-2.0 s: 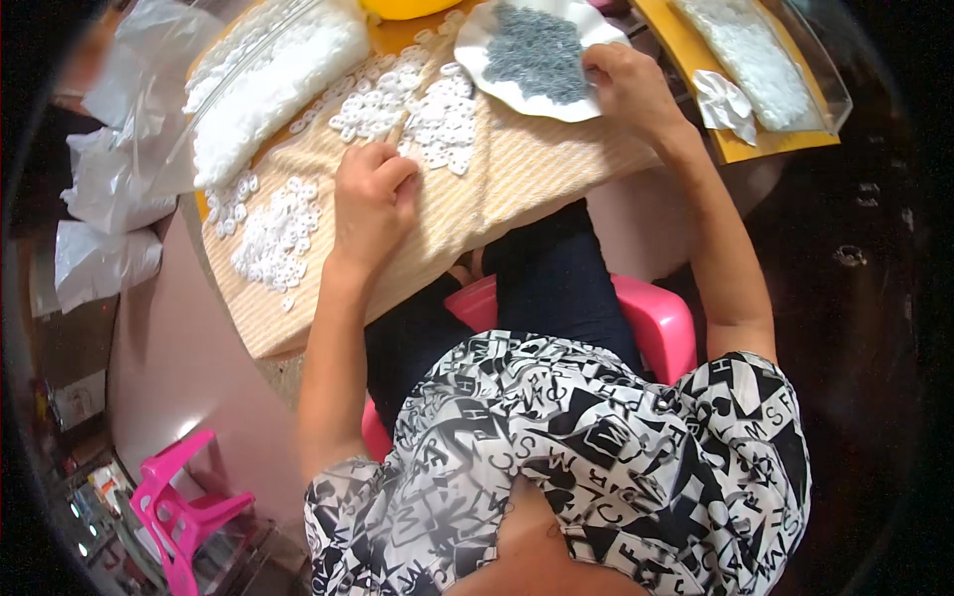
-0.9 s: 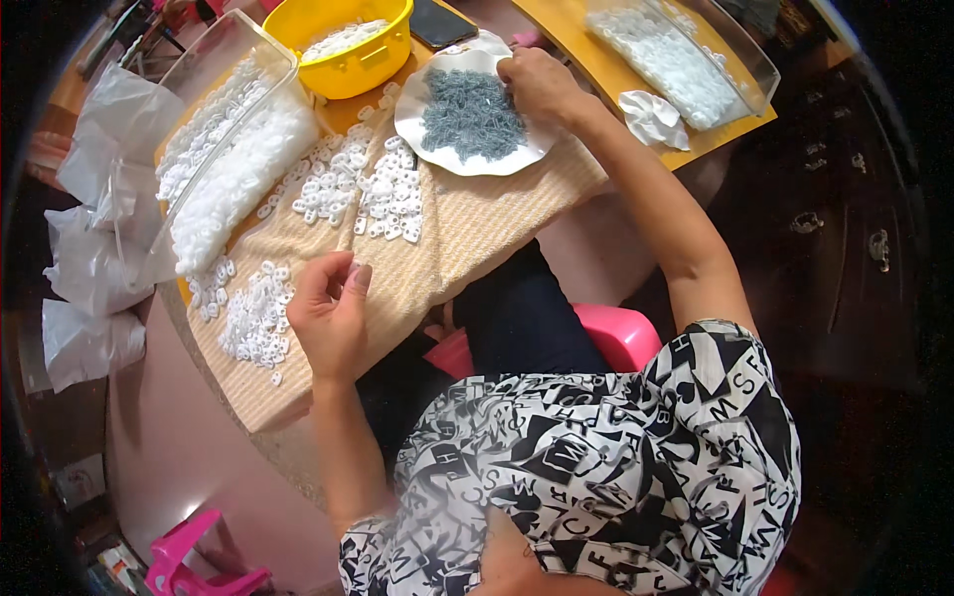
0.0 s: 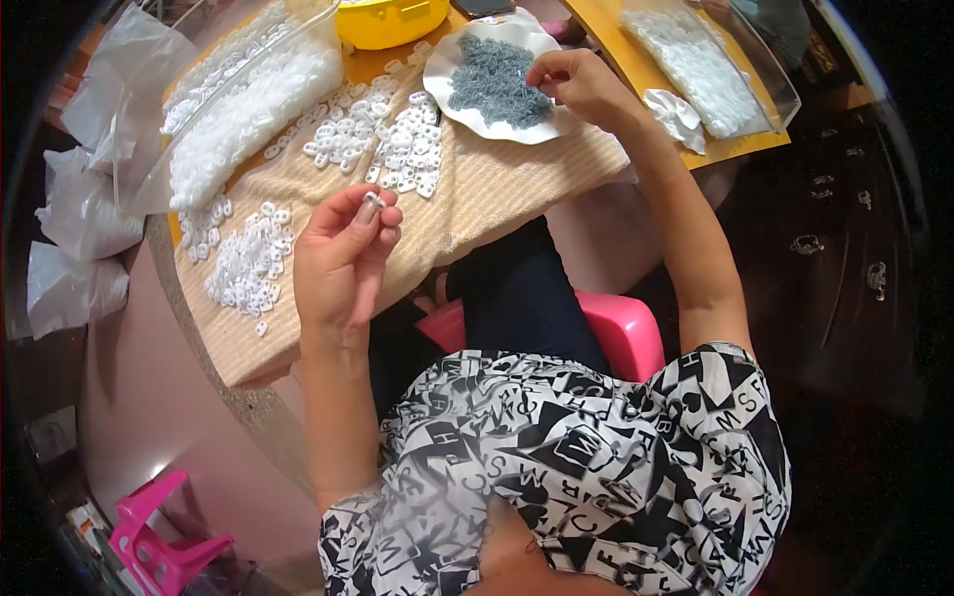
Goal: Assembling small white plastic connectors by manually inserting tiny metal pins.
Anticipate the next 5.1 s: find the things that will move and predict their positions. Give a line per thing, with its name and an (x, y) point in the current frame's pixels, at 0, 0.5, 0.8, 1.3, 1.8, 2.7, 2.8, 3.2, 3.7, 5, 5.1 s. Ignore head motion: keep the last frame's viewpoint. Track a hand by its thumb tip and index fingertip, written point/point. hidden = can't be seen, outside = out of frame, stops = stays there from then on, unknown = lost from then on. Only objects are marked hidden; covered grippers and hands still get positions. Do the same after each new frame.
small white plastic connector base: (376, 200) (393, 231) (403, 235) (402, 237) (424, 245) (424, 250) (427, 252) (430, 256) stops
tiny metal pin: hidden hidden hidden hidden (439, 231) (430, 240) (430, 242) (432, 247) hidden (424, 256) (424, 255)
left hand: (368, 210)/(370, 188) (385, 237)/(388, 222) (395, 245)/(399, 227) (392, 246)/(399, 232) (407, 255)/(412, 237) (416, 259)/(411, 240) (416, 260)/(414, 239) (422, 263)/(418, 245) (422, 264)/(421, 252) stops
right hand: (539, 87)/(531, 83) (532, 86)/(533, 87) (535, 98)/(530, 95) (458, 163)/(452, 171) (447, 219)/(439, 227) (438, 234)/(434, 243) (438, 235)/(435, 244) (443, 242)/(440, 246) (435, 251)/(438, 255) (434, 251)/(431, 259) (434, 251)/(429, 259)

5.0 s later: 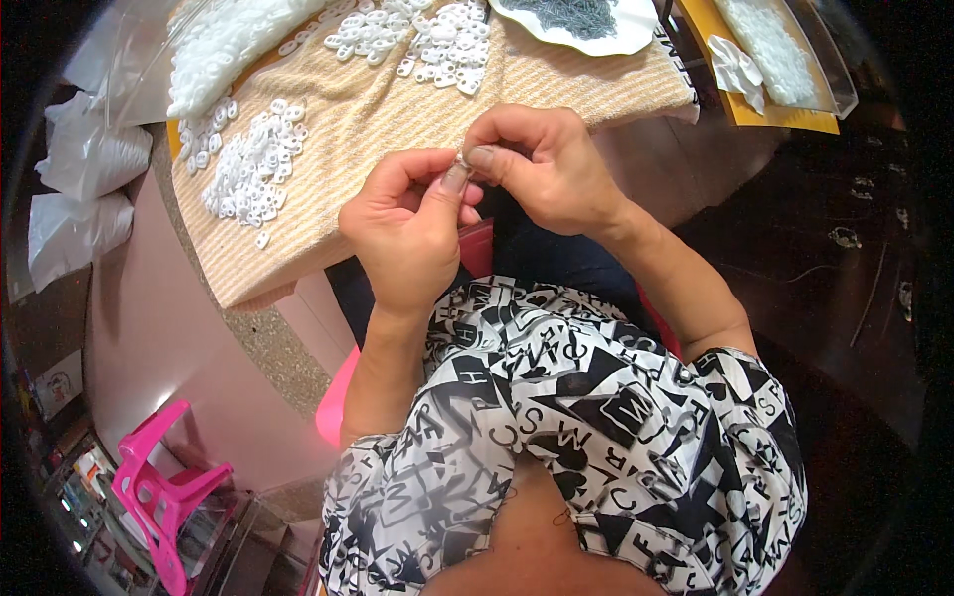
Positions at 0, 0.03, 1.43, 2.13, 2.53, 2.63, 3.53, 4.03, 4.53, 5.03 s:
small white plastic connector base: (462, 162) (461, 162) (469, 158) (406, 136) (406, 135) (410, 137) (449, 153) (457, 161) (462, 162) (472, 163)
small white plastic connector cap: hidden hidden hidden hidden hidden (462, 38) (491, 124) (483, 141) stops
left hand: (456, 165)/(454, 156) (456, 165)/(453, 156) (458, 173)/(464, 163) (398, 142)/(396, 126) (395, 143)/(393, 124) (400, 145)/(397, 125) (437, 157)/(436, 138) (450, 164)/(445, 145) (453, 166)/(447, 148) (460, 162)/(458, 140)
right hand: (476, 152)/(470, 161) (475, 152)/(468, 161) (492, 162)/(487, 155) (459, 30)/(452, 19) (452, 32)/(457, 24) (459, 47)/(462, 41) (501, 130)/(478, 120) (492, 152)/(482, 135) (492, 157)/(481, 140) (495, 148)/(479, 140)

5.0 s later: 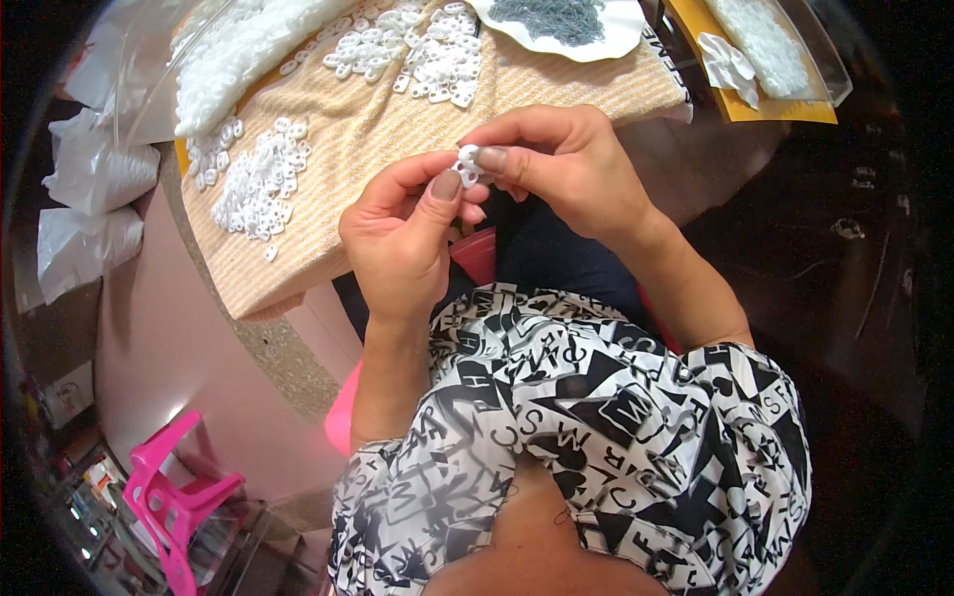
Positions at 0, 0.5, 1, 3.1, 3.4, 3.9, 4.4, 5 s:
small white plastic connector cap: (470, 156) (476, 178) (469, 187) hidden hidden hidden hidden hidden
left hand: (455, 174)/(453, 153) (467, 197)/(467, 154) (466, 199)/(461, 169) unknown
right hand: (487, 159)/(472, 152) (486, 173)/(484, 169) (480, 180)/(478, 178) (600, 9)/outside (611, 7)/(604, 2) (608, 7)/outside (596, 5)/outside (613, 16)/(594, 6)

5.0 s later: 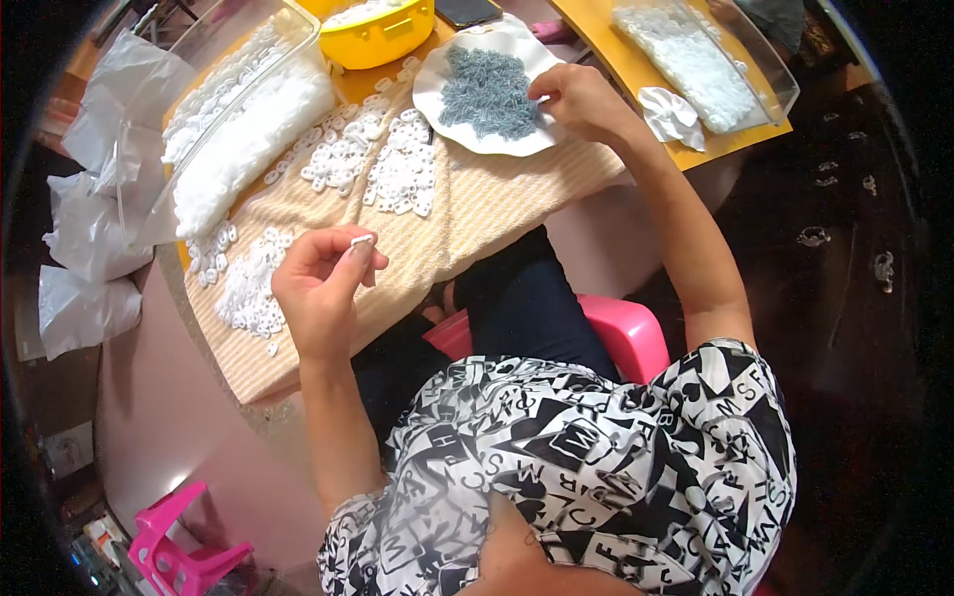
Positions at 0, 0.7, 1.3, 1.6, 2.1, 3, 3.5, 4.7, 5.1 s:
small white plastic connector base: (362, 240) (367, 235) (399, 237) (391, 256) (395, 267) (397, 266) (423, 280) stops
left hand: (364, 243)/(363, 238) (363, 240)/(364, 234) (393, 242)/(394, 230) (389, 259)/(387, 246) (392, 271)/(388, 260) (393, 278)/(391, 254) (416, 287)/(416, 266) (417, 283)/(414, 268) (423, 283)/(417, 269)
right hand: (553, 96)/(536, 88) (537, 75)/(530, 72) (496, 117)/(494, 123) (549, 107)/(538, 102) (494, 110)/(497, 107) (478, 156)/(466, 149) (439, 262)/(434, 262) (443, 266)/(437, 272) (442, 267)/(437, 273)

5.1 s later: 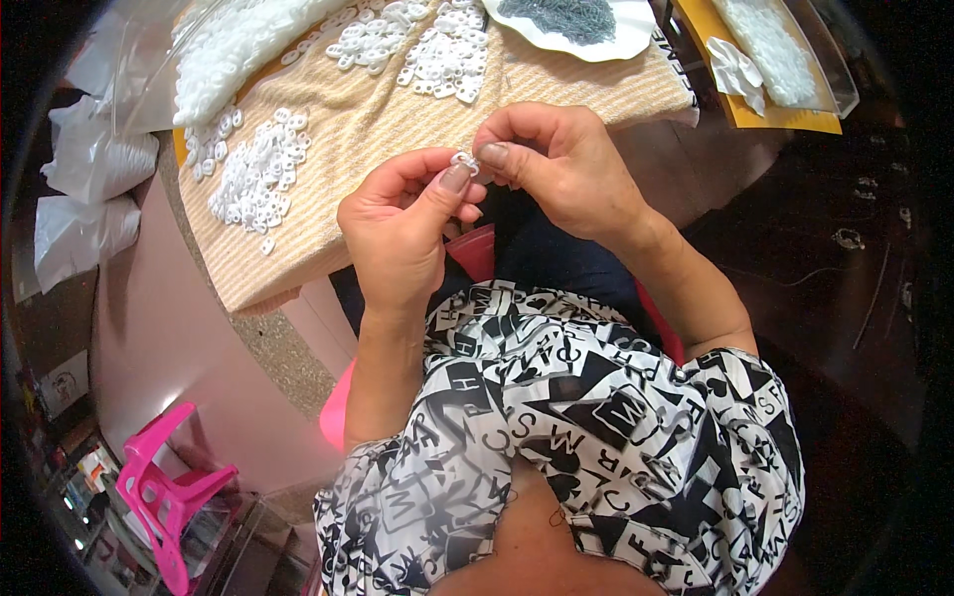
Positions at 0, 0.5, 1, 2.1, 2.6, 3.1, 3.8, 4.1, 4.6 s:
small white plastic connector base: (465, 164) (468, 169) (458, 162) (390, 147) (390, 147) (420, 157) (436, 161) (435, 164) (441, 168)
small white plastic connector cap: hidden hidden hidden hidden hidden (449, 96) (467, 127) (458, 138) (463, 143)
left hand: (460, 167)/(455, 152) (462, 173)/(459, 163) (447, 163)/(447, 156) (378, 151)/(378, 139) (377, 151)/(377, 139) (403, 161)/(405, 144) (416, 161)/(418, 144) (416, 167)/(417, 147) (425, 168)/(424, 152)
right hand: (489, 150)/(479, 159) (488, 161)/(486, 165) (475, 157)/(467, 165) (500, 19)/(494, 12) (430, 13)/(429, 8) (466, 90)/(455, 90) (486, 128)/(462, 121) (475, 141)/(453, 129) (472, 149)/(462, 135)

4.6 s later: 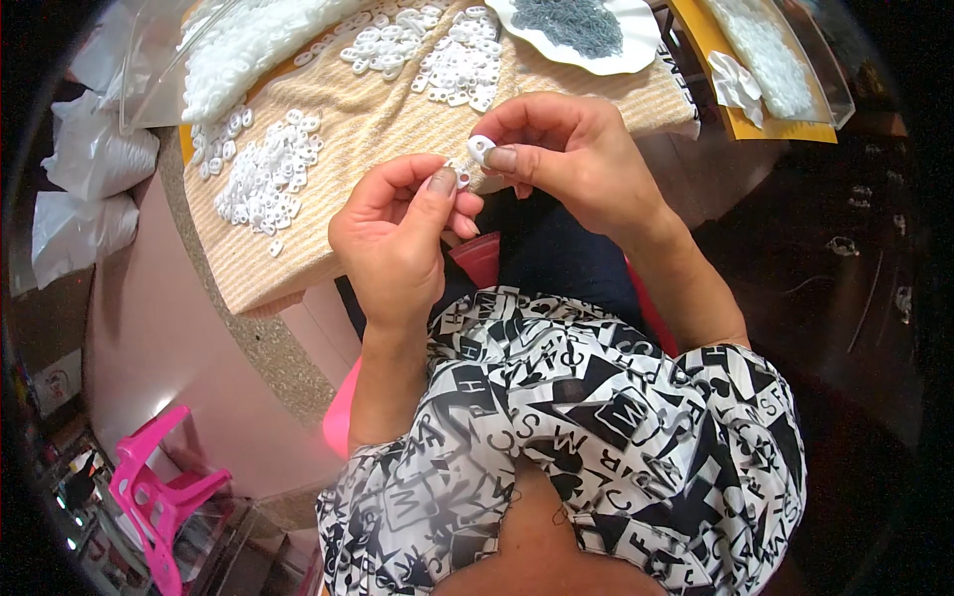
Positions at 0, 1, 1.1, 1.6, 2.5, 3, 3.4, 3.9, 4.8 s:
small white plastic connector base: (459, 174) (458, 175) (457, 175) (469, 180) (472, 193) (469, 176) (460, 200) (461, 243) (410, 205)
small white plastic connector cap: (481, 150) (470, 162) (469, 161) (479, 164) (475, 181) (471, 160) (462, 185) (460, 231) (410, 197)
left hand: (445, 173)/(443, 158) (446, 180)/(443, 161) (448, 180)/(443, 162) (464, 181)/(456, 153) (476, 205)/(469, 161) (456, 191)/(447, 133) (447, 227)/(434, 143) (463, 275)/(442, 207) (402, 229)/(387, 180)
right hand: (491, 157)/(480, 143) (484, 170)/(472, 154) (485, 169)/(471, 155) (491, 165)/(479, 152) (486, 184)/(488, 180) (489, 160)/(481, 152) (484, 214)/(463, 162) (481, 253)/(463, 207) (444, 212)/(424, 191)

